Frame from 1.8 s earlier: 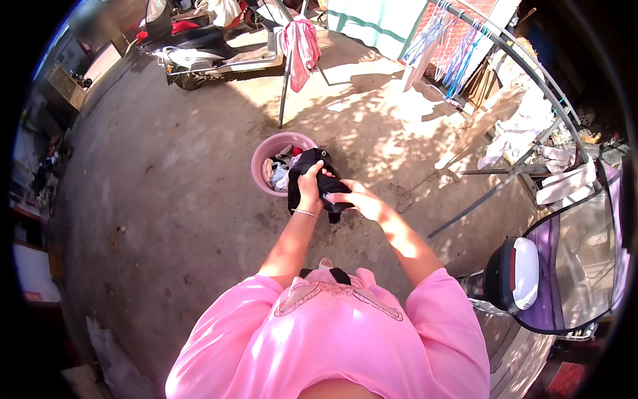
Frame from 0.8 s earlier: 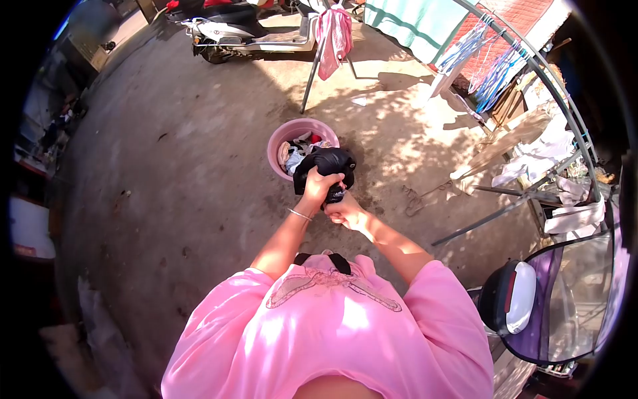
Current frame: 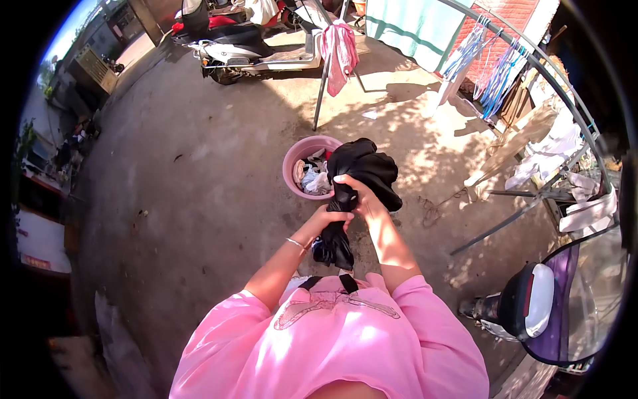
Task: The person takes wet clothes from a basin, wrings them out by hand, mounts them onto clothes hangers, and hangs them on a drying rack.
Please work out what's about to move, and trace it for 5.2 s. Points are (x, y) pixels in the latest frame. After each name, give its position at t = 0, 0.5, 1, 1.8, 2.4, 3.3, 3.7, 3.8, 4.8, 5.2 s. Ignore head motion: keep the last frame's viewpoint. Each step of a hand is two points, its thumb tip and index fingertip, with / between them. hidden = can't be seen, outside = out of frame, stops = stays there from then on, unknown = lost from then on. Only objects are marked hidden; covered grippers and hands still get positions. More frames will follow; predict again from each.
black garment with a white logo patch: (353, 186) (341, 210) (322, 207) (310, 216) (298, 226) (294, 236) (282, 245) (286, 247) (308, 201) (321, 238)
left hand: (351, 212)/(351, 212) (353, 231)/(349, 224) (320, 203)/(326, 214) (320, 213)/(352, 206) (308, 213)/(326, 211) (290, 214)/(308, 209) (295, 224)/(312, 220) (308, 233)/(320, 229) (297, 198)/(319, 206) (325, 199)/(341, 190)
right hand: (339, 176)/(335, 182) (330, 208)/(335, 209) (317, 207)/(324, 209) (321, 238)/(326, 223) (324, 201)/(326, 192) (319, 201)/(319, 192) (304, 224)/(296, 189) (304, 233)/(291, 213) (298, 243)/(274, 234) (321, 230)/(309, 219)

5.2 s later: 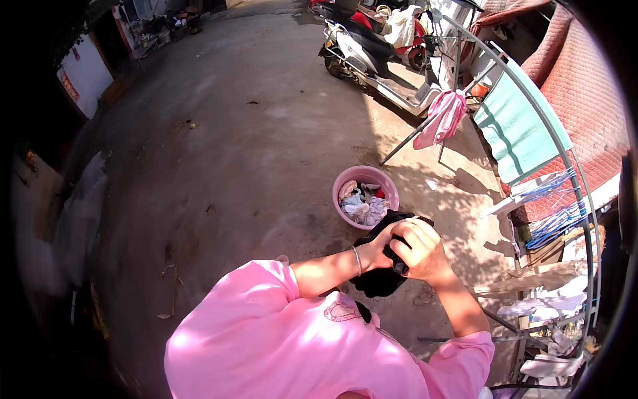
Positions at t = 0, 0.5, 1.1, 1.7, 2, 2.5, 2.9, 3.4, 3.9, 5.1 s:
black garment with a white logo patch: (385, 261) (440, 217) (452, 244) (450, 226) (447, 243) (407, 258) (400, 258) (387, 251) (409, 266) (399, 255)
left hand: (406, 234)/(417, 234) (454, 258)/(464, 249) (455, 249)/(459, 251) (449, 210)/(457, 216) (443, 237)/(449, 246) (392, 272)/(388, 264) (404, 255)/(399, 262) (390, 227)/(405, 242) (404, 244)/(416, 261) (402, 254)/(410, 236)
right hand: (394, 256)/(394, 241) (476, 251)/(470, 247) (466, 228)/(463, 233) (460, 252)/(439, 243) (457, 234)/(449, 218) (400, 243)/(398, 246) (379, 243)/(377, 248) (383, 263)/(398, 255) (431, 249)/(416, 236) (422, 275)/(441, 256)

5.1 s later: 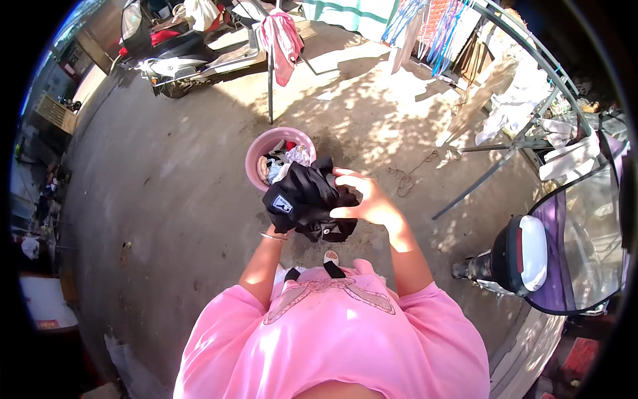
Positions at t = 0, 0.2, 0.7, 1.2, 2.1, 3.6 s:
black garment with a white logo patch: (310, 201) (326, 197) (344, 253) (322, 249) (385, 369) outside
left hand: (311, 198)/(304, 177) (310, 171)/(319, 159) (378, 207)/(397, 199) (335, 235)/(360, 226) (395, 369)/(405, 363) outside
right hand: (331, 209)/(336, 174) (350, 191)/(350, 149) (350, 232)/(365, 169) (364, 215)/(381, 215) (417, 385)/(451, 359) outside

